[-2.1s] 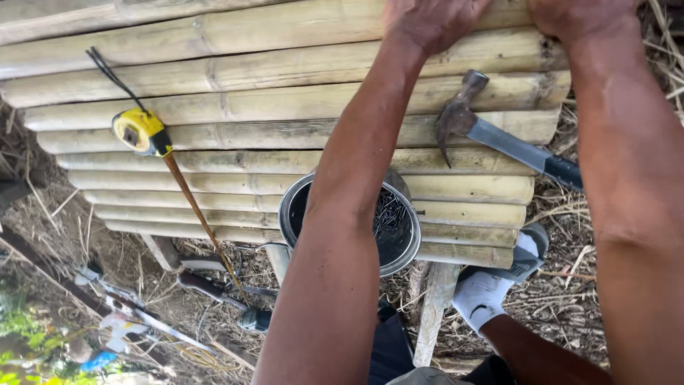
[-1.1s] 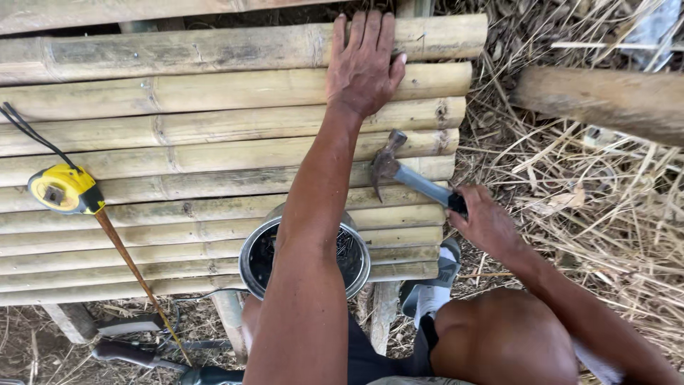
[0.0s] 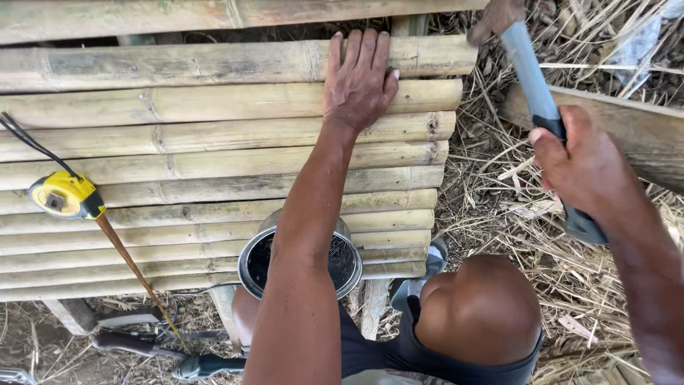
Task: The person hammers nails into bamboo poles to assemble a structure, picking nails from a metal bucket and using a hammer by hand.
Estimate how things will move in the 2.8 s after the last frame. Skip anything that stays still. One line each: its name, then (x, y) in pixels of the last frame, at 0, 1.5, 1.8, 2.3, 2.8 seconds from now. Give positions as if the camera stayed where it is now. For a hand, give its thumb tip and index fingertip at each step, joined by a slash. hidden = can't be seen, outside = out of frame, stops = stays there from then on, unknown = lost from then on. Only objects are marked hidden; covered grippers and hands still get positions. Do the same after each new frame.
claw hammer with blue-grey handle: (537, 96) (447, 192) (449, 159) stops
grey-stained bamboo slat: (214, 64) (231, 66) (232, 65) (206, 66) (214, 68)
left hand: (395, 72)/(383, 32) (397, 64)/(385, 27) (418, 82)/(383, 25) (420, 93)/(387, 25) (418, 74)/(383, 16)
right hand: (532, 137)/(543, 141) (466, 201)/(480, 188) (443, 63)/(462, 33) (430, 58)/(446, 30) (473, 15)/(479, 13)

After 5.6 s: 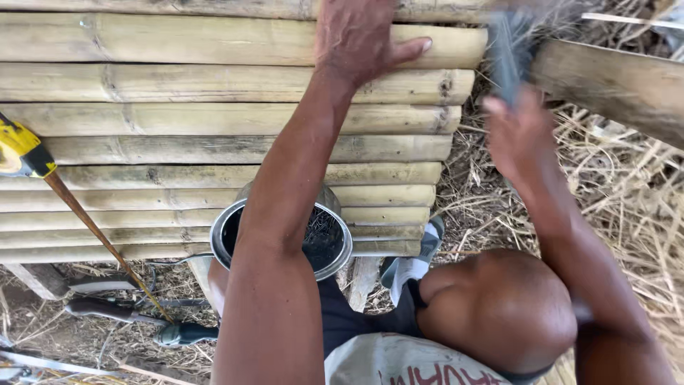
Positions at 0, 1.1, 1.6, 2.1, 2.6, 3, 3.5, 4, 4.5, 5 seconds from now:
claw hammer with blue-grey handle: (507, 64) (641, 68) (547, 85) (466, 108) (471, 108) (427, 129) (396, 108) stops
metal bucket of nails: (289, 232) (289, 232) (289, 232) (289, 232) (289, 232) (289, 232) (289, 232) (254, 176) (251, 59) (249, 74)
grey-stained bamboo slat: (214, 5) (217, 13) (227, 13) (238, 12) (223, 14) (153, 17) outside stops
left hand: (419, 58)/outside (386, 19)/outside unknown
right hand: (504, 111)/(517, 98) (576, 89)/(580, 68) (491, 108)/(503, 108) (468, 140)/(484, 142) (470, 149)/(488, 151) (435, 172)/(461, 149) (392, 136)/(417, 78) (354, 106)/(370, 44) (354, 107)/(371, 43) (351, 115)/(376, 48)

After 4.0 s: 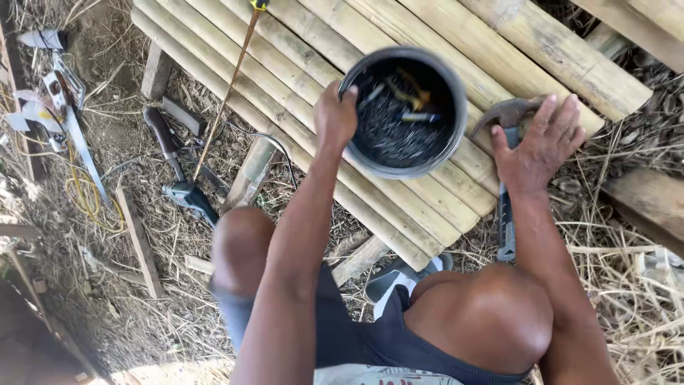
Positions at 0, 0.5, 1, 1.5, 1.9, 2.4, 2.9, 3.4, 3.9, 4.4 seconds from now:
claw hammer with blue-grey handle: (507, 171) (507, 171) (507, 171) (542, 189) (464, 212) (389, 124) (414, 93) (399, 86) (398, 34) (388, 42)
metal bucket of nails: (401, 112) (491, 37) (491, 45) stops
left hand: (353, 90)/(350, 94) (418, 42)/(405, 46) (262, 124)/(245, 111) outside outside (253, 3)/outside (257, 4)/outside (255, 6)/(225, 1) (256, 10)/(225, 3) (250, 10)/(221, 6)
right hand: (494, 136)/(553, 103) (492, 138)/(550, 105) (487, 139)/(549, 111) (509, 223)/(538, 226) (445, 205)/(466, 211) (367, 132)/(381, 138) (383, 105)/(393, 115) (367, 107)/(372, 117) (360, 62)/(366, 67) (347, 79)/(350, 86)

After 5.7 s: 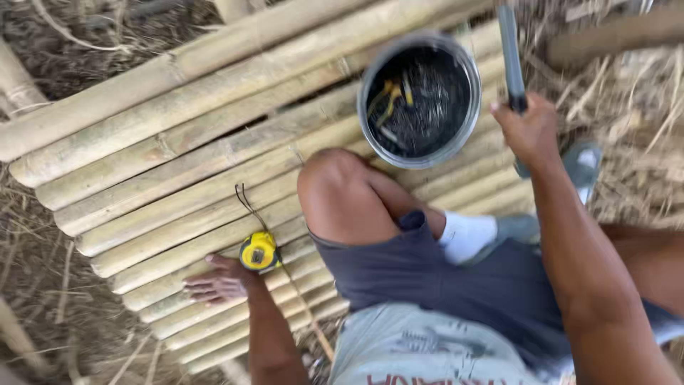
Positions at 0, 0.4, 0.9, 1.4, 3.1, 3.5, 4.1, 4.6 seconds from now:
claw hammer with blue-grey handle: (512, 70) (535, 77) (532, 89) (532, 89) (532, 89) (532, 89) (545, 145) (551, 134)
metal bucket of nails: (419, 99) (419, 99) (419, 99) (419, 99) (419, 99) (419, 99) (463, 139) (291, 114)
brownish bamboo slat: (251, 106) (251, 106) (251, 106) (245, 109) (289, 112) stops
pale yellow bamboo slat: (246, 77) (246, 77) (266, 72) (254, 72) (281, 75) stops
left hand: (208, 260)/(184, 285) (204, 158)/(171, 149) (415, 15)/outside (402, 30)/outside (451, 11)/(421, 2) (495, 82)/(476, 89) (450, 107)/(433, 93) (238, 141)/(221, 142)
right hand: (493, 105)/(503, 116) (512, 119)/(533, 123) outside outside outside (589, 64)/(614, 46) (523, 173)/(541, 167) (536, 162)/(541, 154)

